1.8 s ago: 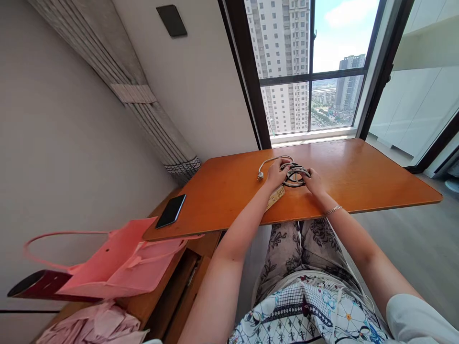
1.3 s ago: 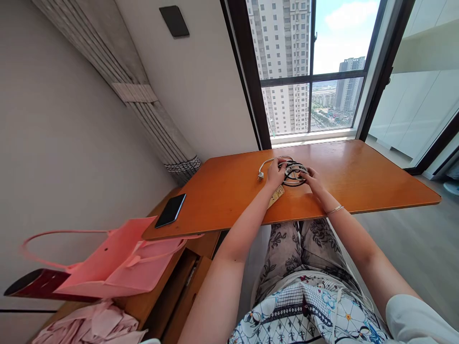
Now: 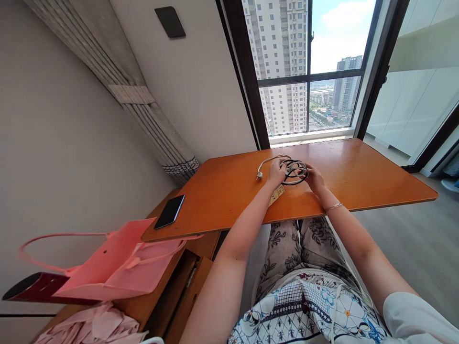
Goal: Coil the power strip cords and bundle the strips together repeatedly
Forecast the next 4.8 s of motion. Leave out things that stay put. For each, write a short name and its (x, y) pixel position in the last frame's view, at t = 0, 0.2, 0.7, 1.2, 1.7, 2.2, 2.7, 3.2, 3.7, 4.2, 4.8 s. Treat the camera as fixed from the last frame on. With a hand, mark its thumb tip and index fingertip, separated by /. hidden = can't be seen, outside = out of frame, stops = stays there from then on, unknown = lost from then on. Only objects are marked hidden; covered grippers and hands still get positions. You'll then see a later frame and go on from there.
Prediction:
cream power strip with black cord: (275, 195) (274, 195) (272, 196) (276, 196) (271, 198) (268, 199) (267, 199) stops
left hand: (285, 163)/(288, 162) (282, 162)/(285, 160) (281, 162)/(284, 160) (285, 164)/(286, 161) (284, 163)/(284, 160) (296, 162)/(289, 159) (290, 160)/(286, 157) (292, 184)/(288, 170) (286, 186)/(287, 173) stops
right hand: (306, 169)/(301, 164) (301, 174)/(299, 164) (299, 174)/(298, 170) (300, 171)/(304, 170) (298, 171)/(303, 166) (303, 167)/(305, 173) (288, 186)/(293, 165) (297, 173)/(298, 162) (310, 168)/(312, 160) (333, 170)/(330, 171) (338, 173)/(334, 170)

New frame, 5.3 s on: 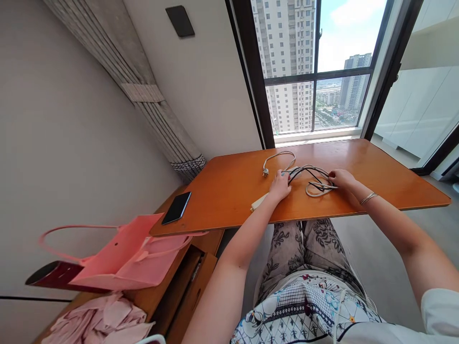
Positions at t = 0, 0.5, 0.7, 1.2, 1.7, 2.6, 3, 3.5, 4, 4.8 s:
cream power strip with black cord: (268, 198) (268, 197) (268, 198) (268, 198) (268, 198) (268, 198) (273, 196) (276, 196) stops
right hand: (328, 178)/(327, 178) (329, 176)/(329, 175) (331, 168)/(330, 166) (330, 157)/(329, 152) (327, 146)/(323, 146) (320, 159)/(316, 162) (333, 158)/(327, 164) (329, 158)/(320, 169) (328, 160)/(318, 171) (318, 182)/(316, 180)

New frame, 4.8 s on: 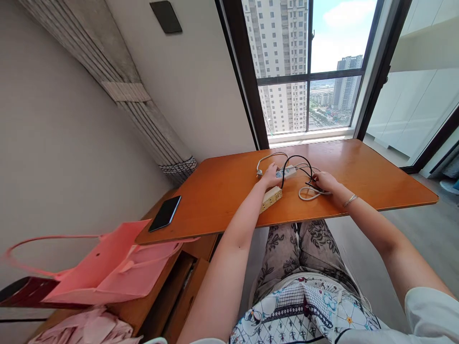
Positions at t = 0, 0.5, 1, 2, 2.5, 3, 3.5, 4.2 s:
cream power strip with black cord: (271, 198) (271, 198) (271, 198) (271, 198) (273, 197) (262, 197) (261, 185) (273, 195)
white power strip with white cord: (285, 173) (281, 167) (275, 164) (273, 173) stops
left hand: (284, 180)/(281, 172) (282, 172)/(279, 164) (278, 165)/(272, 159) (277, 174)/(266, 164) (290, 179)/(289, 175) (277, 154)/(277, 162) (257, 144)/(257, 153) (266, 149)/(263, 162)
right hand: (313, 183)/(311, 181) (318, 187)/(319, 187) (323, 178)/(323, 179) (358, 163)/(361, 161) (337, 179)/(337, 181) (348, 175)/(346, 177) unknown

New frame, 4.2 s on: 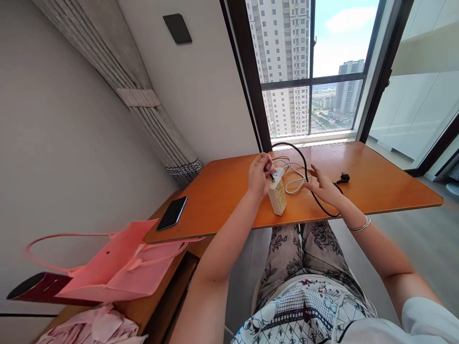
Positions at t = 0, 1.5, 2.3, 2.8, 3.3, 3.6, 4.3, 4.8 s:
cream power strip with black cord: (277, 196) (286, 202) (280, 204) (276, 206) (301, 206) (298, 213) (289, 219) (283, 216)
left hand: (271, 151)/(268, 163) (292, 170)/(299, 176) (295, 168)/(298, 181) (298, 168)/(294, 188) (289, 149)/(286, 173) (284, 153)/(282, 178) (250, 157)/(268, 172) (254, 160)/(263, 176)
right hand: (305, 184)/(307, 167) (292, 195)/(294, 193) (299, 177)/(295, 159) (303, 171)/(297, 168) (314, 156)/(305, 146) (314, 162)/(306, 150) (313, 185)/(307, 181) (317, 196)/(311, 190)

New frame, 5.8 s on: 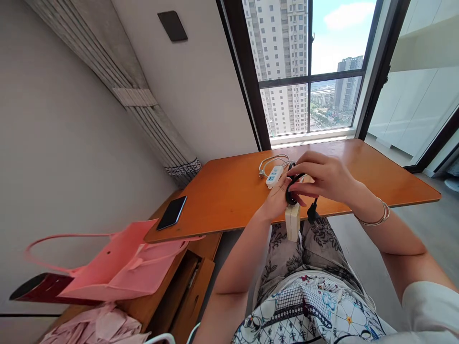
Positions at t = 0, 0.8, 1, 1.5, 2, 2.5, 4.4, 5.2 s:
cream power strip with black cord: (293, 222) (297, 230) (295, 230) (291, 218) (283, 208) (283, 217) (300, 233) (293, 229)
left hand: (291, 172)/(299, 176) (283, 167)/(282, 187) (277, 166)/(276, 187) (258, 160)/(269, 181) (253, 168)/(265, 179) (258, 166)/(268, 185) unknown
right hand: (291, 187)/(285, 179) (293, 176)/(284, 166) (297, 172)/(285, 166) (294, 185)/(284, 177) (308, 206)/(297, 198) (296, 202)/(291, 184) (279, 206)/(281, 171) (300, 172)/(307, 179)

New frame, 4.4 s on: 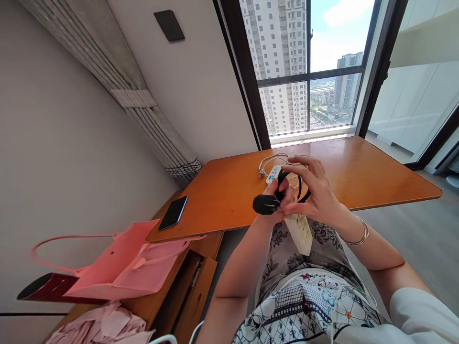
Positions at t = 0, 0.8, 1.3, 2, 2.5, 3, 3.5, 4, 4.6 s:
cream power strip with black cord: (299, 231) (293, 227) (292, 224) (295, 220) (296, 225) (300, 185) stops
right hand: (278, 204)/(280, 169) (299, 170)/(306, 177) (304, 173)/(295, 170) (294, 235)/(289, 203) (323, 260)/(289, 208) (298, 180)/(295, 178) (300, 181)/(300, 174) (304, 175)/(303, 175) (303, 184)/(302, 181)

